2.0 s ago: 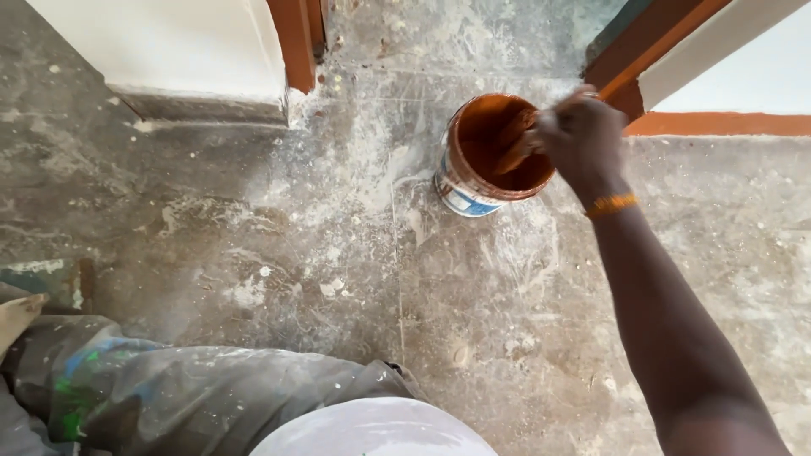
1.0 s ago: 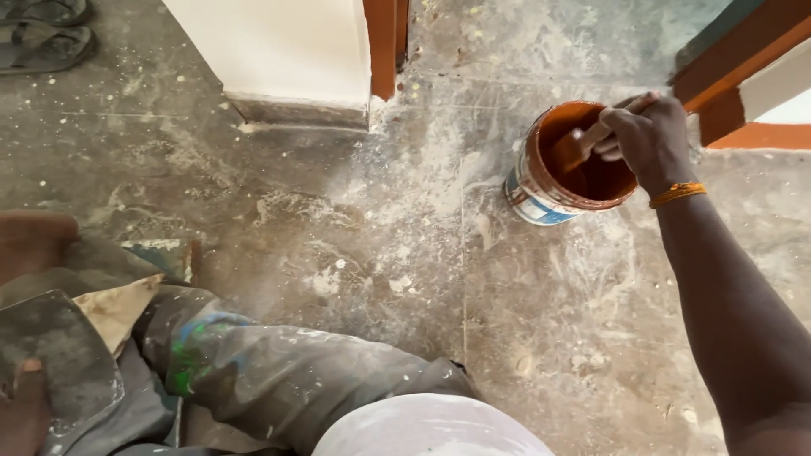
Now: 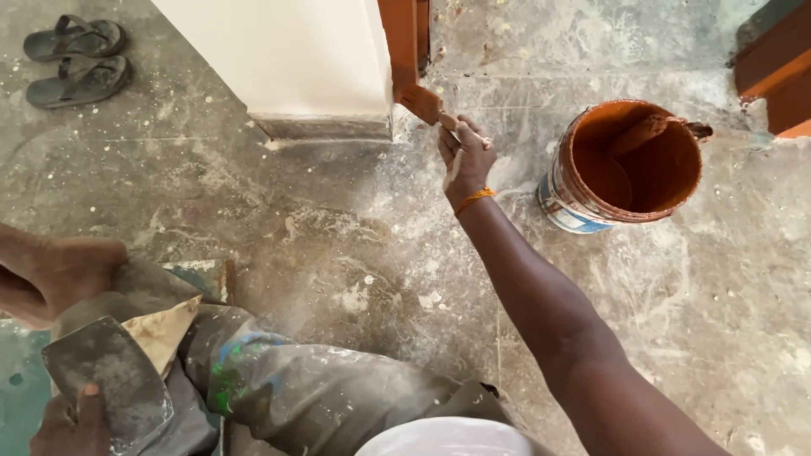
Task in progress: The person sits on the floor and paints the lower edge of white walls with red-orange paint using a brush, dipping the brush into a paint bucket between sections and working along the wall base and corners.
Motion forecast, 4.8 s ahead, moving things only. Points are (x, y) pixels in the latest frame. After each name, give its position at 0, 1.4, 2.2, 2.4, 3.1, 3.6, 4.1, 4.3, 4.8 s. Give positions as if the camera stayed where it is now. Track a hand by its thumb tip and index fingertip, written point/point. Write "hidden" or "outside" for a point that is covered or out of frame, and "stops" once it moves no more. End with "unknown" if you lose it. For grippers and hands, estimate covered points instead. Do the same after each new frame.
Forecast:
wooden-handled paintbrush: (441, 118) (426, 125) (425, 146) (443, 136) (433, 116) (439, 125) (425, 130) (434, 126) (434, 130)
right hand: (462, 123)/(460, 115) (443, 132)/(440, 123) (445, 155)/(443, 143) (460, 146)/(459, 135) (455, 124)/(452, 114) (458, 129)/(455, 120) (447, 130)/(440, 124) (455, 129)/(450, 122) (451, 134)/(447, 127)

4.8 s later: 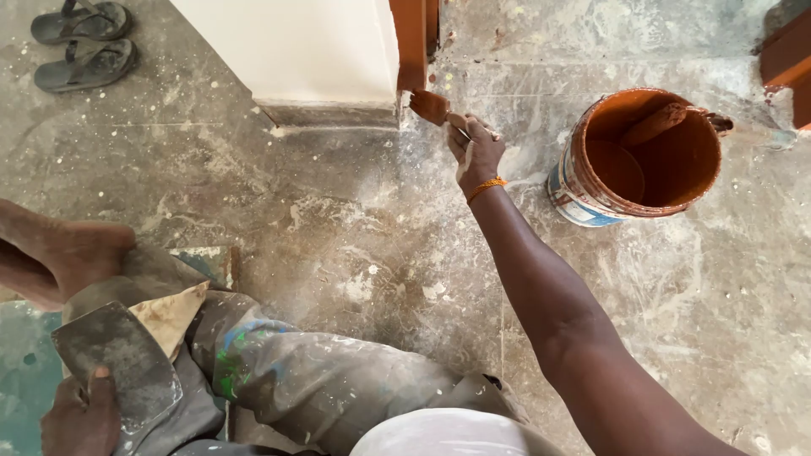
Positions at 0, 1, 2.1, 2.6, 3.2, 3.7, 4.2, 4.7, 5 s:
wooden-handled paintbrush: (449, 117) (436, 137) (439, 115) (444, 122) (430, 130) (436, 132) (439, 134) (433, 132) (433, 132)
right hand: (466, 121)/(462, 114) (459, 138)/(451, 135) (446, 125)/(445, 114) (457, 132)/(457, 119) (443, 141)/(443, 128) (446, 147)/(445, 133) (450, 146)/(450, 134) (442, 146)/(443, 133) (441, 145)/(441, 132)

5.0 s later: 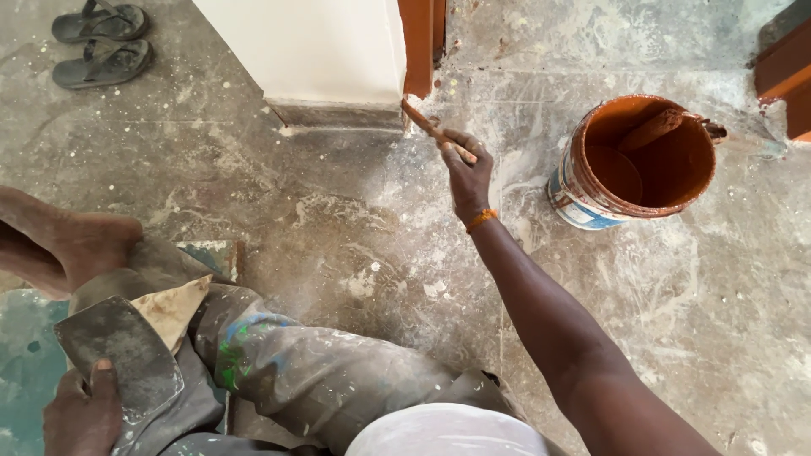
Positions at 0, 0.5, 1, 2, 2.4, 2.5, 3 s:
wooden-handled paintbrush: (436, 133) (439, 129) (437, 132) (450, 135) (446, 154) (459, 148) (445, 107)
right hand: (444, 146)/(444, 133) (449, 138)/(450, 127) (445, 141)/(445, 129) (456, 146)/(458, 136) (461, 162)/(460, 153) (476, 155)/(476, 147) (458, 109)/(459, 100)

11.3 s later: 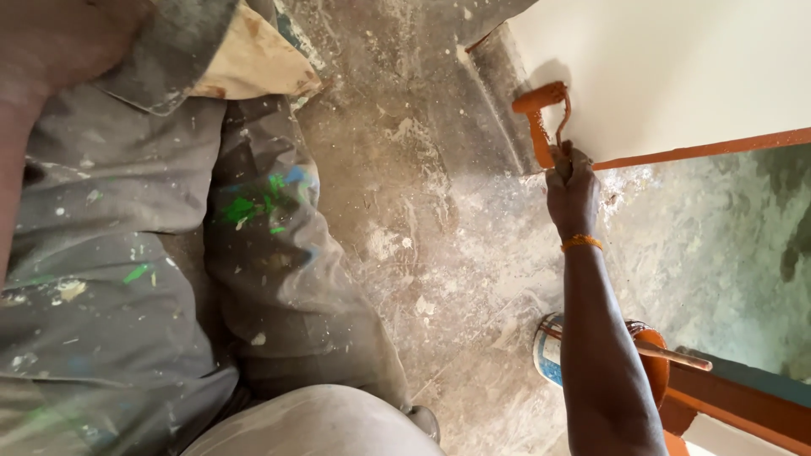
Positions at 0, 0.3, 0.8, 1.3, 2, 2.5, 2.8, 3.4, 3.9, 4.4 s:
small paint roller: (553, 105) (564, 157) (556, 151) (531, 79) (499, 120) (491, 81) (501, 99) (501, 87) (491, 45) (496, 59)
metal putty blade with sandpaper: (196, 51) (178, 45) (168, 46) (181, 46) (181, 40) (188, 44) (185, 37) (188, 32) (193, 30) (194, 25)
left hand: outside/(123, 16) (164, 25)/(121, 26) (157, 20)/(136, 27) (159, 25)/(103, 26) (160, 23)/(90, 8) (172, 35)/(78, 0) (173, 32)/(74, 28) (175, 28)/(75, 2) (177, 35)/outside (179, 29)/outside
right hand: (555, 172)/(563, 150) (558, 214)/(562, 195) (551, 214)/(554, 192) (533, 146)/(542, 120) (547, 164)/(538, 141) (540, 129)/(527, 104) (547, 143)/(535, 122) (542, 135)/(540, 113) (533, 101)/(531, 77) (537, 108)/(538, 82)

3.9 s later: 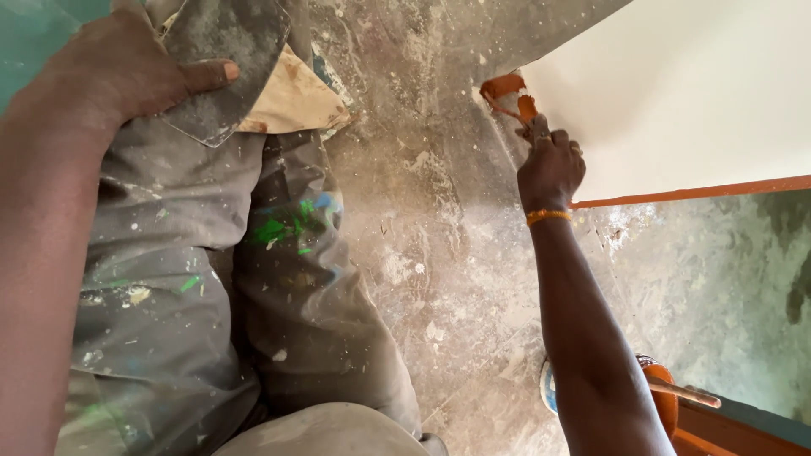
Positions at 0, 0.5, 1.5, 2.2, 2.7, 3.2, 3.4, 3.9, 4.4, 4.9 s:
small paint roller: (503, 96) (508, 109) (529, 141) (519, 106) (526, 117) (505, 84) (512, 109) (555, 215) (548, 212) (544, 203)
metal putty blade with sandpaper: (243, 73) (245, 69) (242, 72) (237, 80) (236, 78) (228, 67) (228, 71) (240, 84) (241, 87) (234, 84)
left hand: (231, 78)/(139, 40) (233, 73)/(126, 21) (231, 76)/(124, 26) (223, 67)/(141, 38) (224, 68)/(140, 32) (222, 71)/(143, 38) (221, 68)/(138, 32) (224, 66)/(182, 77) (226, 67)/(170, 70) (223, 68)/(159, 59)
right hand: (540, 148)/(539, 126) (544, 155)/(545, 132) (537, 201)/(546, 180) (520, 160)/(544, 136) (525, 176)/(535, 154) (503, 145)/(524, 121) (511, 171)/(535, 145) (542, 267)/(554, 247) (541, 262)/(563, 241) (536, 252)/(552, 232)

